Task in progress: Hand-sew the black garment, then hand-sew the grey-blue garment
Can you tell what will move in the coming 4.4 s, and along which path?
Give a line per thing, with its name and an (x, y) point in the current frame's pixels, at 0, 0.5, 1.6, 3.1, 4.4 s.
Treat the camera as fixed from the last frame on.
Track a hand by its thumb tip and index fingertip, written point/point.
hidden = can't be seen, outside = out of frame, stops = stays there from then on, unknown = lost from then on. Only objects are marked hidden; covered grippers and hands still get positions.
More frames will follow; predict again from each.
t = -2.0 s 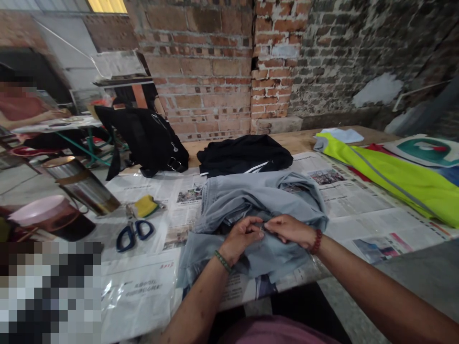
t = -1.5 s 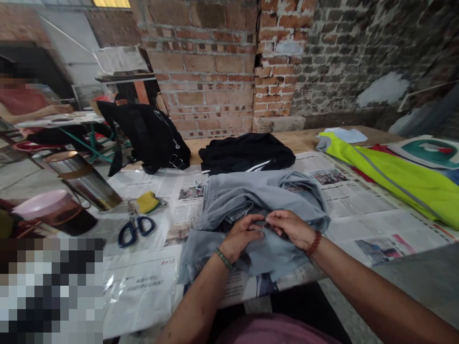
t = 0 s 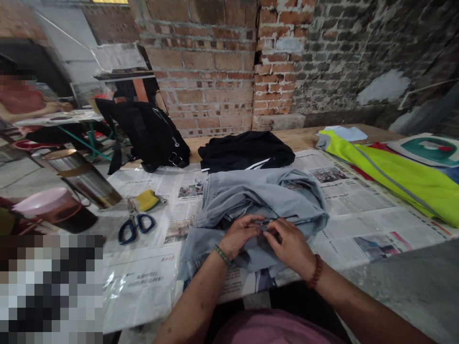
left hand: (264, 233)/(265, 221) (263, 230)/(265, 226) (257, 230)/(260, 216) (261, 229)/(260, 223) (259, 232)/(257, 232)
right hand: (266, 233)/(267, 233) (279, 243)/(278, 248) (264, 238)/(257, 235) (264, 226)/(260, 228) (256, 185)/(258, 186)

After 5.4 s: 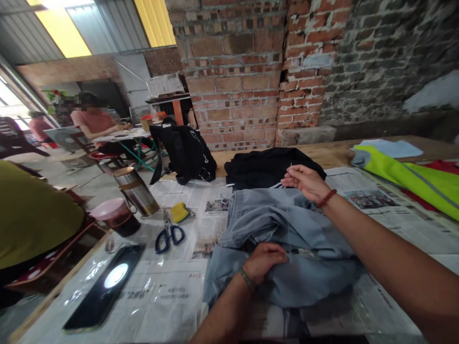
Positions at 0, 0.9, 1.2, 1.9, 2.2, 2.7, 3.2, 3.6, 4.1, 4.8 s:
sewing needle with thread: (290, 166) (296, 146) (301, 138) (306, 133) (306, 155) (309, 182) (311, 209) (314, 232) (311, 272) (298, 266)
left hand: (290, 260)/(288, 260) (290, 258)/(288, 258) (289, 258)/(289, 259) (290, 258)/(289, 259) (290, 257)/(289, 258) (298, 258)/(296, 261) (289, 263)/(285, 273) (288, 263)/(286, 268) (289, 263)/(288, 265) (288, 263)/(291, 261)
right hand: (287, 171)/(289, 171) (295, 151)/(295, 150) (299, 144)/(299, 143) (305, 137)/(305, 135) (302, 160)/(304, 162) (305, 239)/(302, 240) (305, 240)/(300, 241) (321, 230)/(315, 230) (319, 279)/(313, 285) (303, 271)/(303, 281)

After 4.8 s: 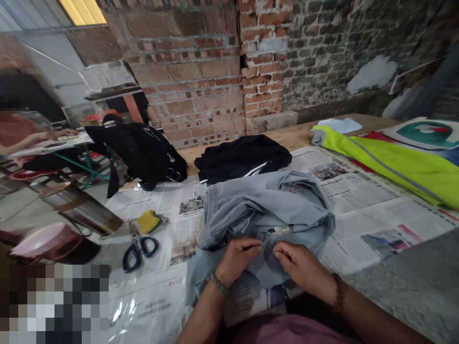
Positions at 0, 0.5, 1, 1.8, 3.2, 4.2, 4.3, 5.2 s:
sewing needle with thread: (272, 248) (268, 247) (267, 243) (266, 235) (266, 229) (284, 157) (288, 153) (307, 136)
right hand: (276, 252)/(277, 262) (271, 248)/(271, 257) (267, 226)/(255, 215) (267, 236)/(264, 237) (267, 224)/(271, 228) (285, 160)/(286, 159) (289, 155)/(289, 154) (306, 139)/(307, 138)

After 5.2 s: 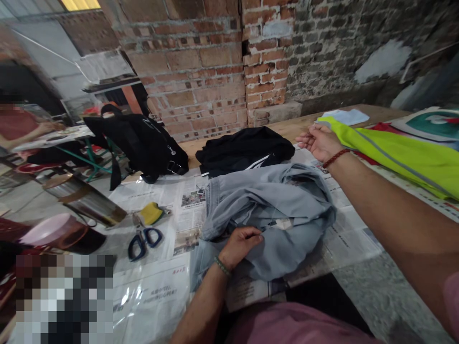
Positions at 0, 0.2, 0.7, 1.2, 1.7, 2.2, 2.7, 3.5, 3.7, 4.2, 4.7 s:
sewing needle with thread: (311, 127) (303, 133) hidden hidden hidden hidden hidden hidden hidden (261, 225) (279, 191)
right hand: (310, 130)/(311, 129) (300, 137)/(302, 134) (265, 218)/(260, 222) (267, 224)/(263, 230) (269, 225)/(264, 231) (266, 222)/(257, 223) (259, 225)/(250, 220) (260, 234)/(257, 235) (260, 228)/(259, 233) (266, 225)/(263, 229) (279, 194)/(280, 193)

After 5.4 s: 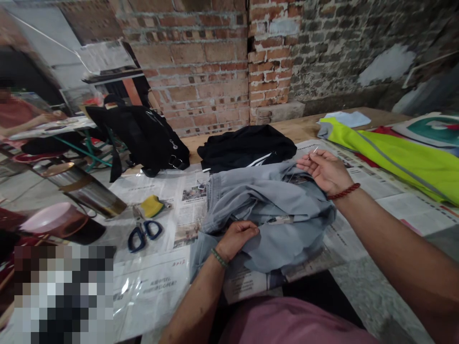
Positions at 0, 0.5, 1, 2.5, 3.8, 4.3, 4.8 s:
sewing needle with thread: (316, 150) (326, 138) (332, 135) hidden hidden (267, 246) (265, 241)
right hand: (308, 153)/(313, 155) (325, 143)/(329, 141) (331, 138)/(336, 137) (289, 198)/(288, 199) (361, 201)/(345, 216) (267, 247)/(269, 253) (264, 244)/(267, 250)

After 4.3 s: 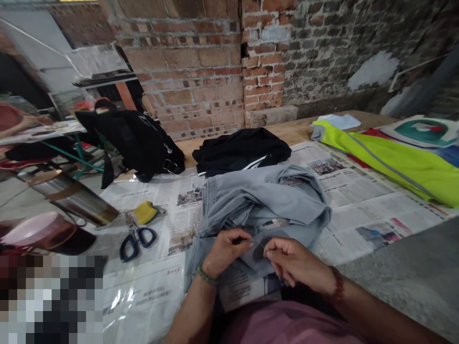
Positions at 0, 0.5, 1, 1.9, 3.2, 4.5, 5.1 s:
sewing needle with thread: (264, 251) (261, 246) (257, 242) (257, 232) (258, 193) (296, 121) (298, 126)
left hand: (254, 244)/(254, 245) (255, 244)/(256, 247) (256, 242)/(259, 246) (255, 238)/(260, 239) (254, 239)/(254, 241) stops
right hand: (264, 252)/(266, 258) (261, 249)/(264, 256) (260, 245)/(261, 251) (259, 231)/(258, 234) (259, 196)/(259, 193) (293, 129)/(293, 128) (299, 130)/(300, 127)

